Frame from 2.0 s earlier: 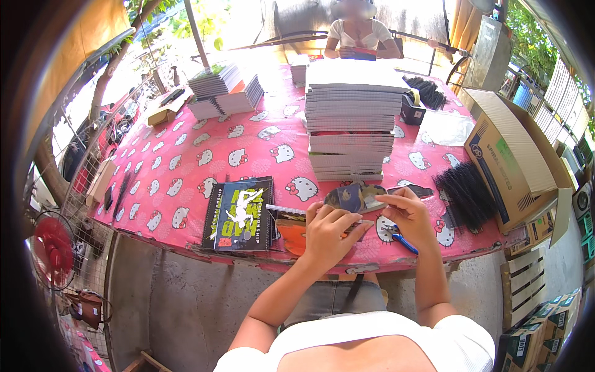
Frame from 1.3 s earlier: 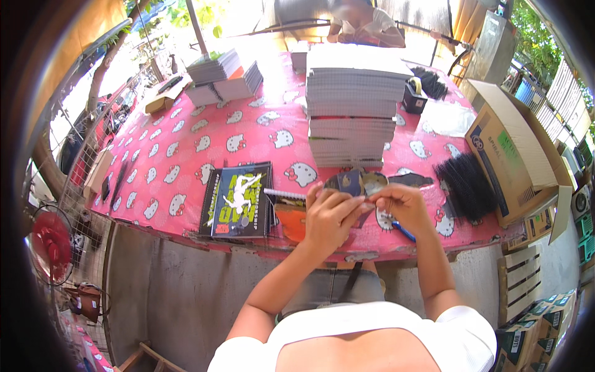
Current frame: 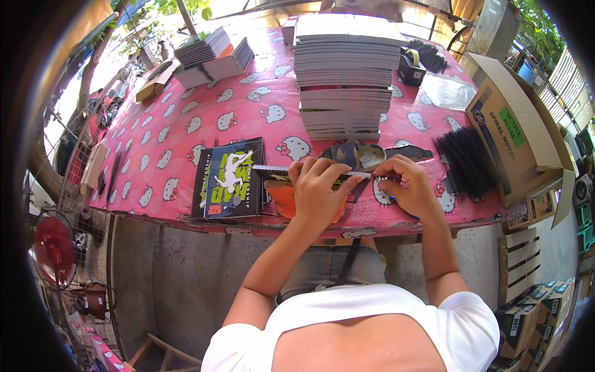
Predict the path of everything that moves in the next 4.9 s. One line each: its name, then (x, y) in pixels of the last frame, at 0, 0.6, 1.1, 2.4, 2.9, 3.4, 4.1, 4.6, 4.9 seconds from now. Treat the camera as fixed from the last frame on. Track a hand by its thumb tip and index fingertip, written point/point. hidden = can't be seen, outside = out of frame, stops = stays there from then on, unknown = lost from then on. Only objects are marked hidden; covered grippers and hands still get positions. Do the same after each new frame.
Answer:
badminton cover notebook: (311, 175) (309, 176) (302, 177) stops
black spiral coil: (390, 177) (384, 177) (374, 178) (374, 181) (376, 180) (376, 180) (377, 179) (374, 179) (372, 181)
left hand: (357, 179)/(345, 172) (352, 182)/(345, 174) (351, 182)/(346, 173) (348, 185)/(339, 151) (350, 183)/(339, 150) (351, 182)/(341, 151) (348, 182)/(340, 156) (340, 182)/(335, 173) (340, 183)/(336, 171)
right hand: (381, 181)/(379, 170) (374, 177)/(369, 161) (361, 181)/(363, 171) (357, 181)/(361, 172) (357, 182)/(361, 174) (357, 180)/(360, 173) (361, 179)/(362, 171) (356, 182)/(360, 169) (352, 180)/(355, 173)

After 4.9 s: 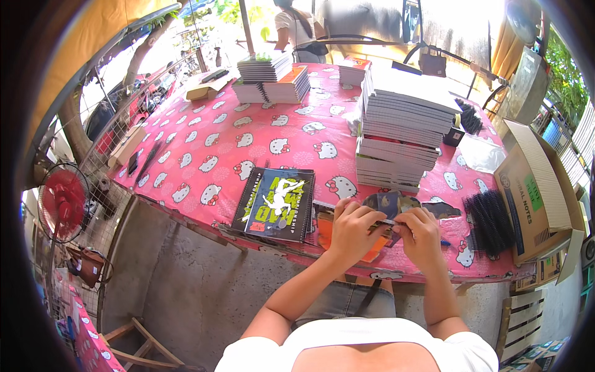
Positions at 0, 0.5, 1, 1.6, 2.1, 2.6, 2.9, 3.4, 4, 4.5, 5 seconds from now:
badminton cover notebook: (353, 215) (353, 216) (355, 217) (356, 221) (365, 221) (368, 220) (365, 221) (369, 219) (372, 215) (344, 210) (340, 214)
black spiral coil: (413, 229) (412, 230) (411, 230) (409, 231) (408, 229) (398, 220) (391, 216) (381, 213) (378, 205) (374, 222) (371, 224)
small blue shoe: (390, 205) (390, 205) (390, 205) (451, 207) (399, 201) (379, 194) (396, 185) (370, 182) (405, 208) stops
blue-handled pliers: (443, 243) (443, 243) (443, 243) (443, 243) (443, 243) (443, 243) (443, 243) (443, 243) (443, 243) (431, 247) (406, 252)
left hand: (384, 227)/(383, 216) (382, 228)/(378, 218) (384, 228)/(382, 208) (384, 229)/(374, 218) (365, 215)/(349, 204) (354, 214)/(343, 202) (345, 213)/(332, 194) (326, 206)/(322, 190) (338, 195)/(332, 187) (369, 247)/(362, 236) (362, 250)/(363, 242)
right hand: (397, 225)/(401, 220) (395, 224)/(401, 224) (405, 220)/(406, 203) (427, 217)/(421, 196) (400, 217)/(395, 190) (386, 203)/(380, 181) (380, 207)/(372, 180) (368, 202)/(359, 181) (397, 226)/(402, 211) (425, 257)/(433, 242) (383, 271)/(389, 247)

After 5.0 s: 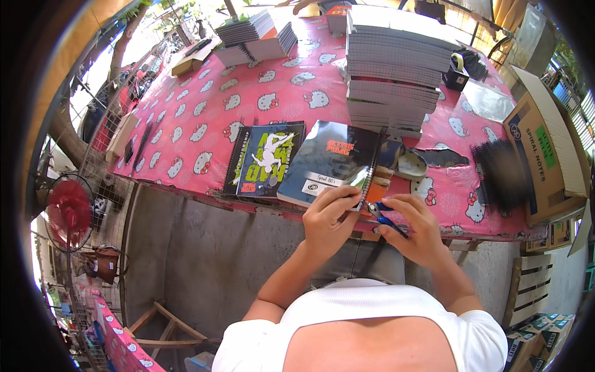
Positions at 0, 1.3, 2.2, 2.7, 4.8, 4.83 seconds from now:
badminton cover notebook: (332, 166) (253, 164) stops
blue-handled pliers: (384, 216) (447, 203) stops
badminton cover notebook: (403, 24) (403, 24) (380, 156) (366, 158) (288, 189) (288, 189)
left hand: (358, 205)/(358, 196) (229, 171)/(208, 171) (336, 161)/(330, 137) (327, 155)/(309, 135) outside/(541, 293) outside/(525, 229)
right hand: (383, 228)/(388, 201) (441, 126)/(450, 107) (400, 188)/(402, 174) (396, 182)/(400, 173) (449, 165)/(451, 153) (445, 165)/(447, 153)

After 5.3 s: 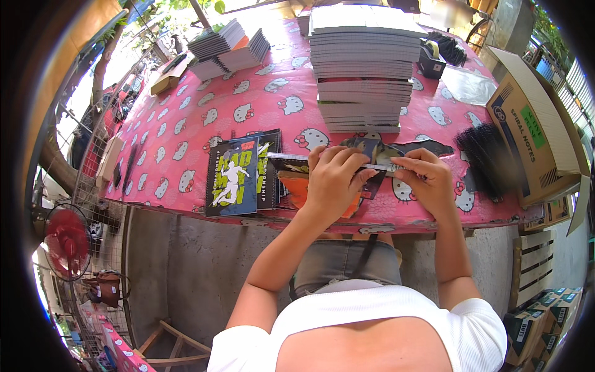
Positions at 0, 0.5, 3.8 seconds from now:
small blue shoe: (372, 151) (372, 151) (330, 134)
black spiral coil: (409, 171) (403, 178) (354, 161)
left hand: (373, 173)/(367, 152) (370, 180)/(365, 166) (310, 163)/(275, 145)
right hand: (398, 173)/(396, 160) (390, 179)/(385, 169) (349, 144)/(334, 125)

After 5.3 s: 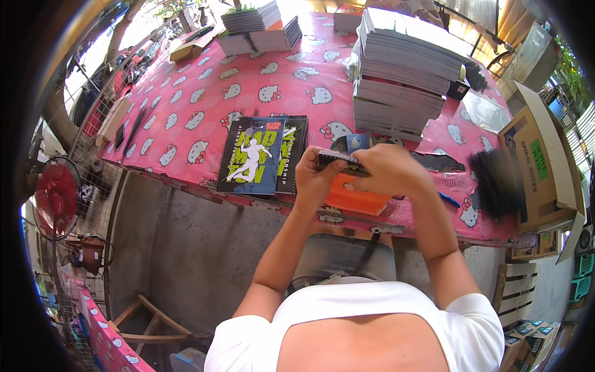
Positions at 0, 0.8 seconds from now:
badminton cover notebook: (358, 167) (345, 169)
black spiral coil: (342, 156) (329, 161)
right hand: (350, 182)/(358, 148) (337, 189)/(349, 167)

